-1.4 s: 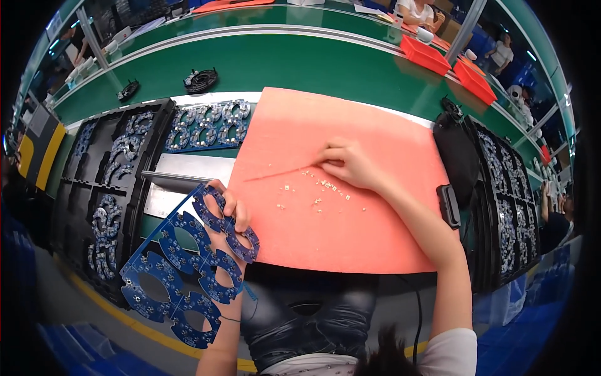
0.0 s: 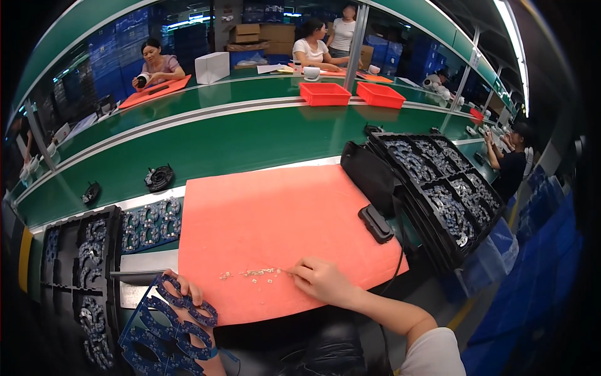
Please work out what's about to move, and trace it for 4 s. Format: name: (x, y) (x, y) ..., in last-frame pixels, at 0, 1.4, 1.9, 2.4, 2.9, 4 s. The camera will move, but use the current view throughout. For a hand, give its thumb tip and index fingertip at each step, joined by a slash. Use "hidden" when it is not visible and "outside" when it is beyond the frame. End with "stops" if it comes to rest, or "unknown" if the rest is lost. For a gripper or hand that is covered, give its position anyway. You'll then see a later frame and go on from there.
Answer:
blue circuit board panel: (169, 329) (168, 325) (170, 332) (177, 335) (181, 324) (180, 328)
thin circuit board edge strip: (261, 272) (248, 276) (262, 268) (246, 263) (247, 270) (241, 270)
pile of small board scraps: (257, 274) (257, 276) (249, 291) stops
left hand: (164, 282)/(168, 268) (165, 281)/(170, 268) (169, 280)/(176, 267) (174, 282)/(181, 269) (174, 276)/(183, 259) (182, 279)/(190, 267)
right hand: (298, 272)/(294, 267) (287, 271)/(279, 269) (296, 284)/(291, 279) (283, 274)/(274, 268) (284, 272)/(275, 270) (277, 270)/(269, 267)

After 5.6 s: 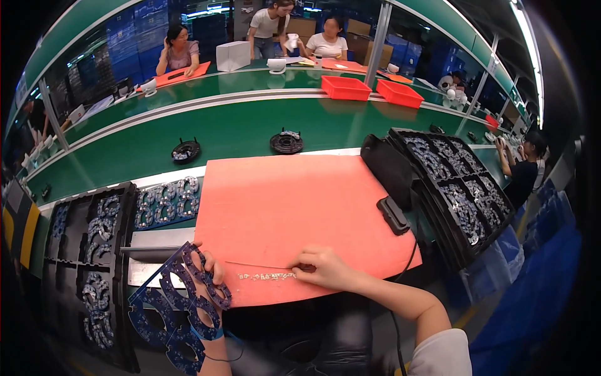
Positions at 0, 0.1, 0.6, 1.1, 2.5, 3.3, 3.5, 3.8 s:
blue circuit board panel: (180, 303) (181, 303) (179, 305) (187, 307) (163, 309) (162, 309) (169, 312) (169, 312)
thin circuit board edge strip: (261, 266) (262, 269) (263, 285) (267, 278) (275, 308) hidden hidden hidden
pile of small board scraps: (268, 276) (268, 276) (266, 288) (271, 292) hidden hidden hidden hidden
right hand: (296, 270)/(291, 266) (297, 274)/(293, 270) (303, 288)/(298, 285) (306, 282)/(300, 279) (317, 297)/(309, 296) (316, 348)/(313, 339) (316, 356)/(309, 343) (317, 355)/(305, 343)

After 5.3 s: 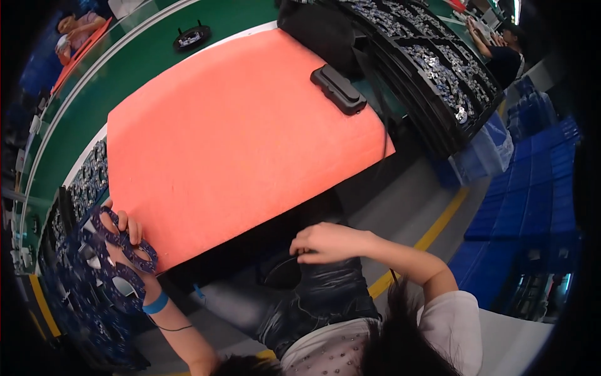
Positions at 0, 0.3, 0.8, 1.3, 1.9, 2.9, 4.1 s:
blue circuit board panel: (111, 261) (181, 171) (171, 174) stops
left hand: (100, 220)/(106, 201) (124, 163)/(120, 158) (230, 128)/(228, 111) (256, 127)/(244, 108) (246, 112)/(224, 103) (280, 124)/(243, 100) (273, 118)/(236, 97)
right hand: (302, 261)/(297, 253) (218, 184)/(222, 179) (195, 86)/(202, 89) (199, 84)/(205, 89) (198, 86)/(207, 91) (205, 79)/(217, 82) (208, 77)/(221, 80)

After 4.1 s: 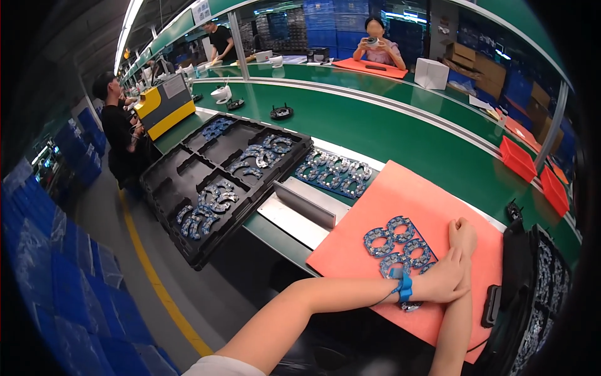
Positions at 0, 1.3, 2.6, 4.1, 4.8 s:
blue circuit board panel: (400, 256) (400, 256) (400, 256) (425, 211) (428, 188)
left hand: (463, 290)/(462, 258) (460, 313)/(463, 276) (432, 358)/(449, 332) (392, 167)/(397, 167) (398, 171)/(402, 155)
right hand: (456, 221)/(458, 231) (453, 220)/(455, 229) (448, 220)/(448, 225) (458, 208)/(450, 221) (483, 177)/(459, 171)

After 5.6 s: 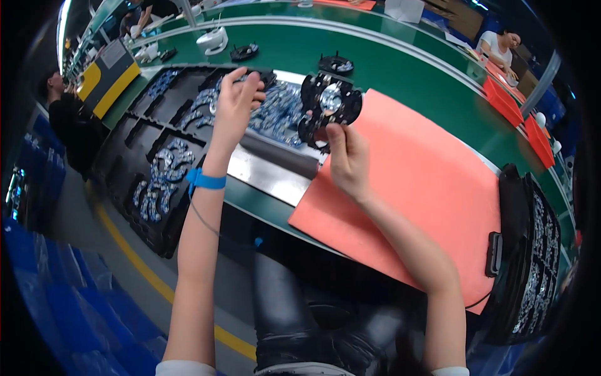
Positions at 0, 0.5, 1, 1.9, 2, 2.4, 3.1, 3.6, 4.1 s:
blue circuit board panel: (277, 115) (294, 115) (289, 104) (227, 243) (238, 238) (295, 230) (369, 176) (386, 160) (353, 140)
figure-eight blue circuit board pair: (331, 111) (358, 117) (380, 150) stops
thin blue circuit board edge strip: hidden hidden hidden (289, 257) (297, 247) (360, 214) (410, 176) (416, 168) (397, 151)
left hand: (255, 77)/(247, 70) (299, 120)/(260, 104) (291, 104)/(256, 81) (221, 251)/(220, 236) (233, 244)/(235, 230) (287, 238)/(283, 215) (367, 185)/(361, 176) (379, 163)/(378, 160) (346, 153)/(338, 148)
right hand: (330, 124)/(318, 128) (364, 111)/(355, 125) (385, 151)/(401, 155) (332, 231)/(314, 229) (326, 246)/(308, 237) (345, 245)/(342, 242) (407, 182)/(400, 176) (417, 167)/(410, 162) (418, 166)/(409, 155)

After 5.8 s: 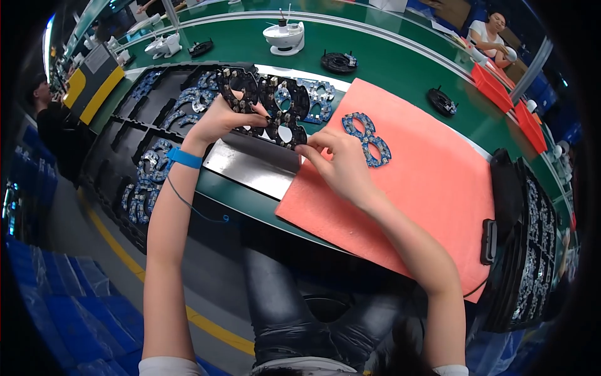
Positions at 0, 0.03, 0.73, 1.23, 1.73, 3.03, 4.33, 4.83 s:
blue circuit board panel: (265, 105) (264, 105) (273, 96) (269, 97) (255, 99) (186, 186) (303, 190) (298, 217)
thin blue circuit board edge strip: hidden hidden (286, 149) (270, 142) (272, 144) hidden hidden hidden
left hand: (261, 124)/(264, 117) (261, 123)/(264, 117) (271, 109)/(269, 103) (264, 113)/(263, 106) (256, 113)/(256, 106) (186, 199)/(184, 187) (313, 216)/(291, 176) (298, 239)/(277, 174)
right hand: (302, 150)/(308, 148) (301, 150)/(307, 147) (302, 122)/(303, 133) (309, 162)/(311, 159) (308, 161)/(310, 157) (316, 256)/(317, 250) (421, 160)/(425, 150) (292, 177)/(294, 194)

